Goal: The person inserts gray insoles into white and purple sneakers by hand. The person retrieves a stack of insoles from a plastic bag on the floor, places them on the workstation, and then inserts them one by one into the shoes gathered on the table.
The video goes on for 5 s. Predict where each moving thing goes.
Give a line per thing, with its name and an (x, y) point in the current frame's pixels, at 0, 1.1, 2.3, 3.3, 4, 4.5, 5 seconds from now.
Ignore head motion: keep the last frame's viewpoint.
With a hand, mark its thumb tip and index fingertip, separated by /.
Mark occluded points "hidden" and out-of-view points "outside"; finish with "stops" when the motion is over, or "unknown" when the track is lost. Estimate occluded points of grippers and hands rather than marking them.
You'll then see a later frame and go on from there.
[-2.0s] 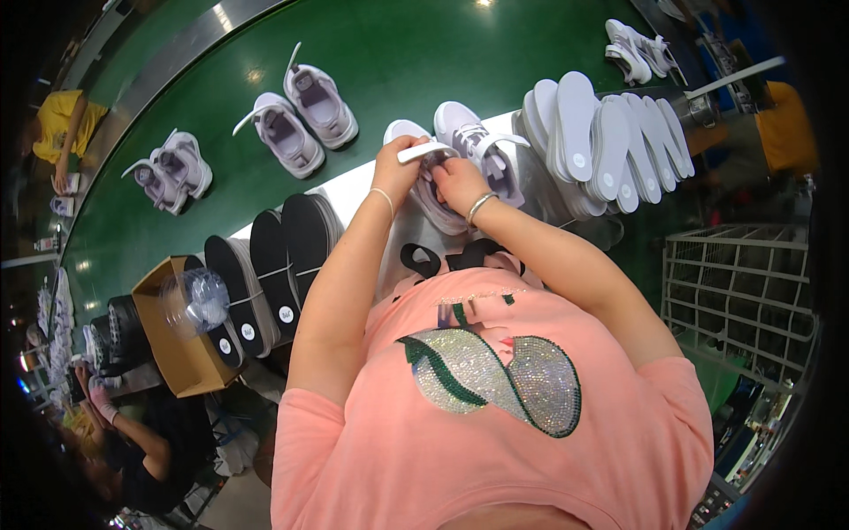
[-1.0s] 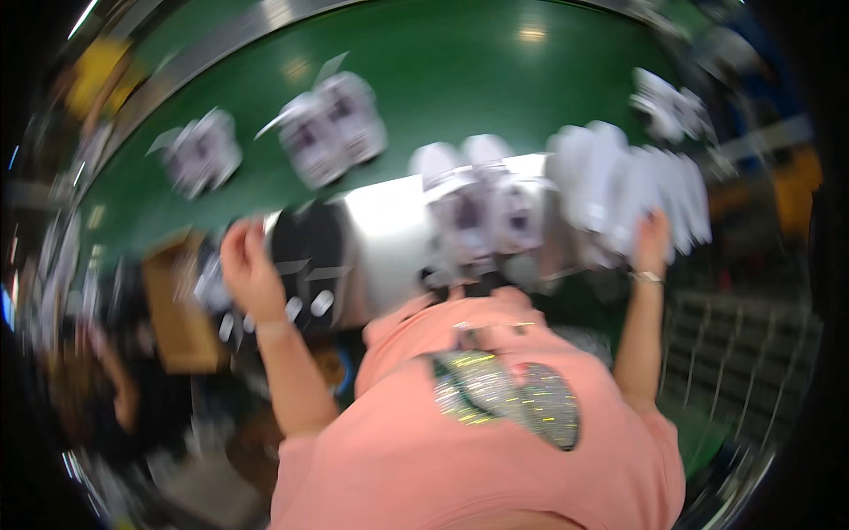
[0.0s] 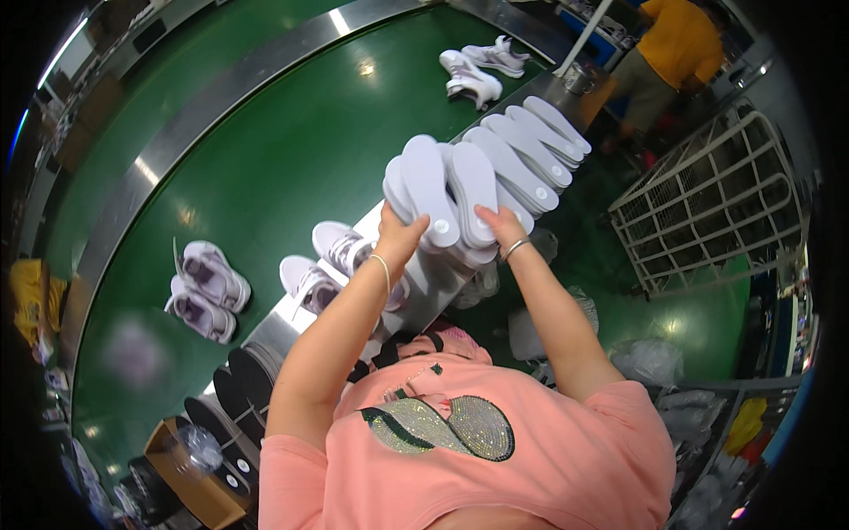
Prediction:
white and purple sneaker: (471, 79) (471, 79) (464, 82) (434, 78) (412, 88) stops
left hand: (430, 217)/(388, 199) (749, 318)/(732, 345) (444, 79)/(437, 78) (443, 57)/(432, 50) (573, 277)/(570, 256) (519, 243)/(520, 243) (519, 256)/(522, 254)
right hand: (477, 206)/(476, 210) (509, 342)/(513, 339) (501, 444)/(502, 445) (515, 400)/(510, 405) (522, 376)/(520, 376) (551, 292)/(553, 289) (514, 247)/(522, 239)

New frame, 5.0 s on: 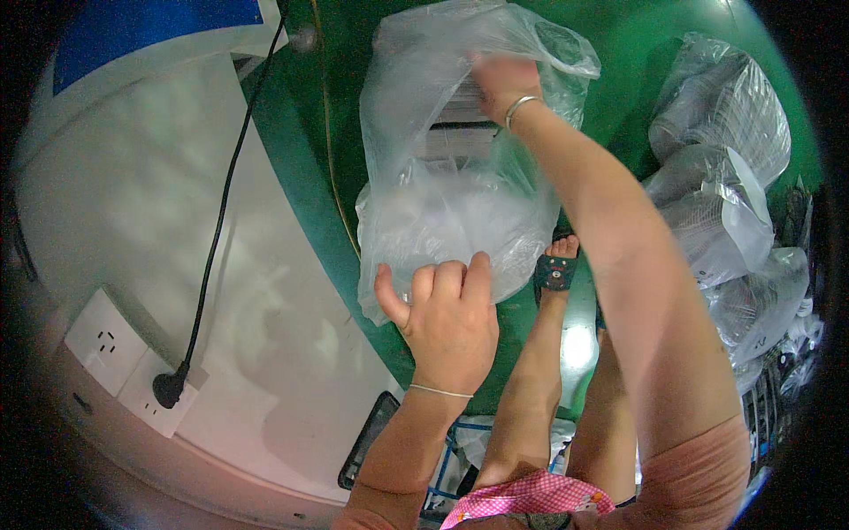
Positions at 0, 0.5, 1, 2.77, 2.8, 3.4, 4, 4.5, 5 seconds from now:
stack of gray insoles: (475, 95) (590, 367) outside outside stops
clear plastic bag of insoles: (464, 146) (444, 133) (444, 133) hidden hidden hidden hidden hidden hidden
thin rubber band: hidden (632, 450) hidden outside stops
left hand: (473, 286)/(477, 259) outside/(527, 441) unknown
right hand: (486, 97)/(480, 60) (664, 472)/(602, 425) unknown

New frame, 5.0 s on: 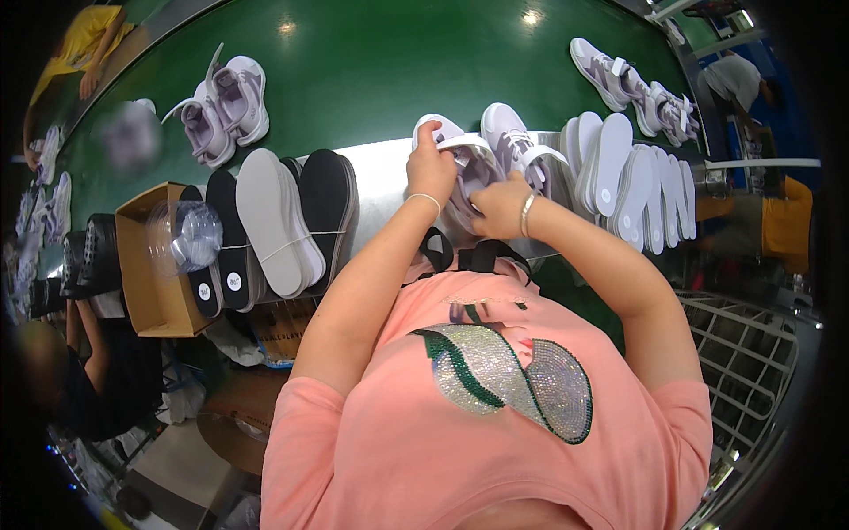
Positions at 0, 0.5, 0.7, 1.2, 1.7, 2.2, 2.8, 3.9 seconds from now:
white and purple sneaker: (519, 155) (519, 155) (519, 155) (519, 155) (519, 155) (519, 155) (519, 155) (504, 175)
stack of gray insoles: (279, 223) (279, 223) (281, 217) (311, 199) (339, 196) (343, 203) (281, 214) (285, 213)
gray insole: hidden hidden hidden hidden (356, 167) (370, 145) (513, 186) (519, 188)
thin rubber band: (285, 246) (285, 246) (293, 241) (337, 244) (369, 246) (333, 242) (298, 238) (299, 236)
left hand: (444, 151)/(438, 126) (260, 233)/(223, 227) (290, 232)/(258, 225) (325, 208)/(301, 195) (358, 220)/(305, 194) (373, 233)/(313, 199) (270, 229)/(241, 221) (516, 160)/(511, 142)
right hand: (488, 217)/(487, 213) (437, 222)/(435, 208) (351, 229)/(351, 215) (345, 221)/(345, 205) (362, 209)/(373, 183) (395, 156)/(399, 152) (506, 207)/(513, 167) (521, 205)/(528, 197)

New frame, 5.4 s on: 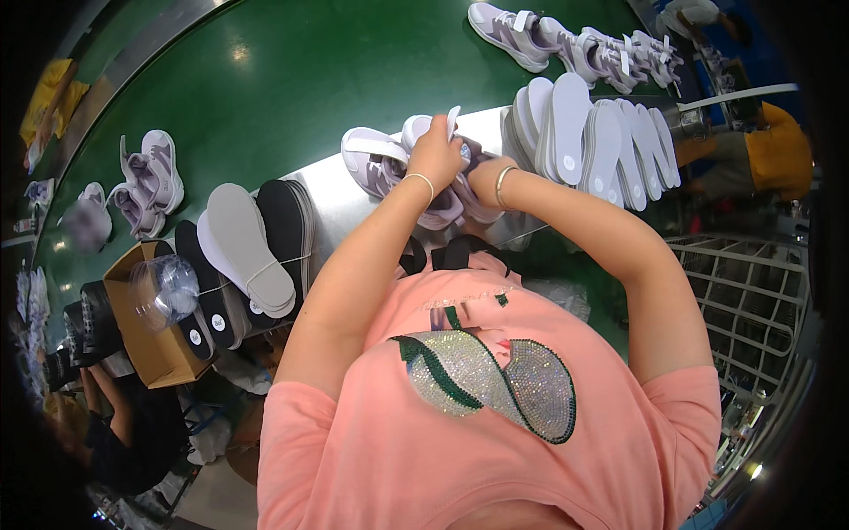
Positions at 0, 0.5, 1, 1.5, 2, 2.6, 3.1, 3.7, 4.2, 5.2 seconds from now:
white and purple sneaker: (385, 170) (385, 170) (385, 170) (385, 170) (385, 170) (239, 89) (211, 111) stops
white and purple sneaker: (454, 167) (462, 172) (460, 172) (418, 162) (415, 164) (287, 78) (250, 84) stops
white and purple sneaker: (509, 36) (509, 36) (509, 36) (509, 36) (509, 36) (509, 36) (489, 7) (421, 111) (425, 152) (390, 174)
white and purple sneaker: (568, 49) (568, 49) (568, 49) (568, 49) (568, 49) (553, 36) (516, 16) (462, 79) (473, 119) (445, 150)
stack of gray insoles: (247, 250) (247, 250) (247, 250) (247, 250) (247, 250) (247, 250) (247, 250) (247, 250) (247, 250) (262, 235)
thin rubber band: (263, 270) (263, 270) (263, 270) (263, 270) (263, 270) (263, 270) (263, 270) (263, 270) (263, 270) (305, 257)
left hand: (459, 141)/(449, 128) (463, 143)/(456, 132) (464, 140)/(457, 129) (457, 189)/(455, 177) (209, 243)/(187, 233) (265, 97)/(231, 65) (363, 130)/(345, 110) (414, 79)/(394, 71) (407, 90)/(414, 100) (277, 260)/(242, 243)
right hand: (484, 201)/(484, 193) (467, 164)/(464, 175) (472, 160)/(470, 170) (496, 185)/(484, 184) (437, 223)/(446, 205) (565, 61)/(567, 58) (532, 61)/(515, 47) (462, 154)/(466, 142) (469, 185)/(476, 172) (321, 251)/(304, 223)

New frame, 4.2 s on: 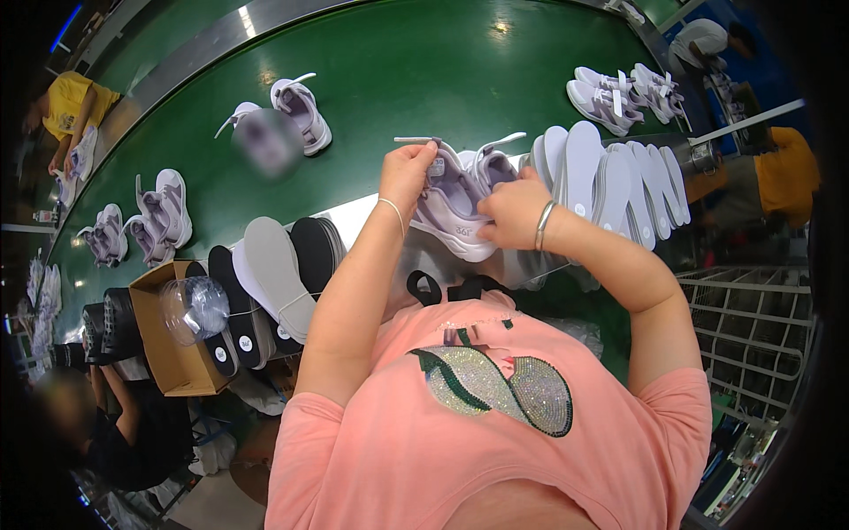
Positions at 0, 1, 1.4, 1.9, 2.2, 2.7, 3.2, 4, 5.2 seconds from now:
white and purple sneaker: (448, 205) (415, 218) stops
white and purple sneaker: (492, 175) (466, 203) (466, 203) (466, 203) (466, 203) (466, 203) (466, 203) (484, 196) (470, 216)
stack of gray insoles: (277, 278) (297, 269) (316, 268) (274, 276) (256, 299) (256, 299) (275, 277) stops
gray insole: hidden hidden hidden hidden hidden hidden hidden (554, 216) (477, 225)
thin rubber band: (293, 302) (334, 292) (351, 297) (385, 311) (364, 271) (356, 356) hidden hidden hidden
left hand: (433, 143)/(440, 152) (309, 292)/(274, 273) (323, 278)/(347, 253) (283, 274)/(276, 264) (310, 290)/(282, 276) (332, 318)/(376, 269) (292, 293)/(251, 283) (505, 194)/(489, 160) (474, 197)/(468, 192)
right hand: (487, 234)/(494, 222) (351, 288)/(336, 261) (374, 293)/(370, 283) (384, 320)/(390, 324) (363, 274)/(366, 276) (353, 289)/(346, 285) (403, 287)/(401, 289) (547, 215)/(546, 220) (482, 244)/(484, 239)

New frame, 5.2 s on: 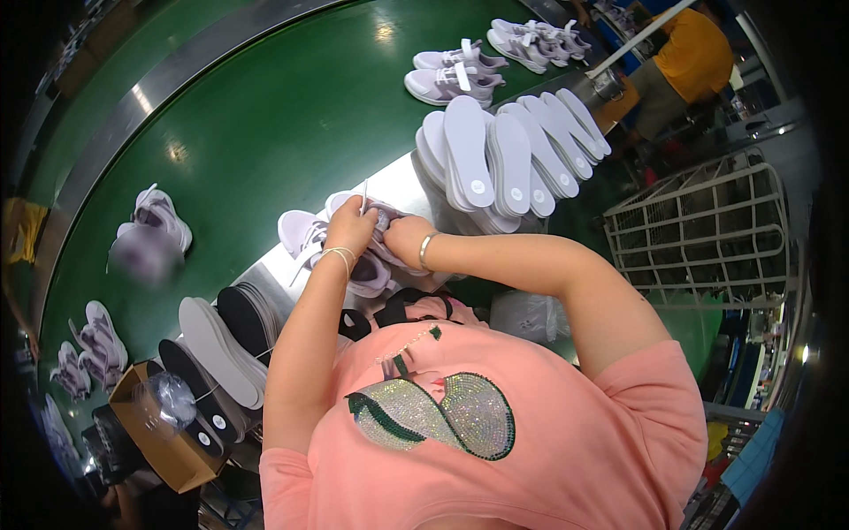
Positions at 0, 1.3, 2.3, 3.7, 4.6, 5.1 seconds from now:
white and purple sneaker: (316, 244) (316, 244) (316, 244) (316, 244) (318, 258) (325, 260)
white and purple sneaker: (378, 231) (382, 235) (359, 244) stops
stack of gray insoles: (223, 351) (223, 351) (220, 350) (247, 333) (230, 365) (230, 365)
gray insole: hidden hidden hidden (278, 261) (393, 273) (349, 250)
left hand: (374, 211)/(369, 208) (382, 198)/(373, 194) (231, 358)/(203, 363) (247, 359)/(234, 321) (347, 243)/(320, 226) (322, 219)/(320, 226)
right hand: (399, 253)/(401, 247) (410, 219)/(408, 228) (341, 324)/(338, 318) (305, 257)/(294, 243) (436, 290)/(435, 280) (361, 270)/(357, 259)

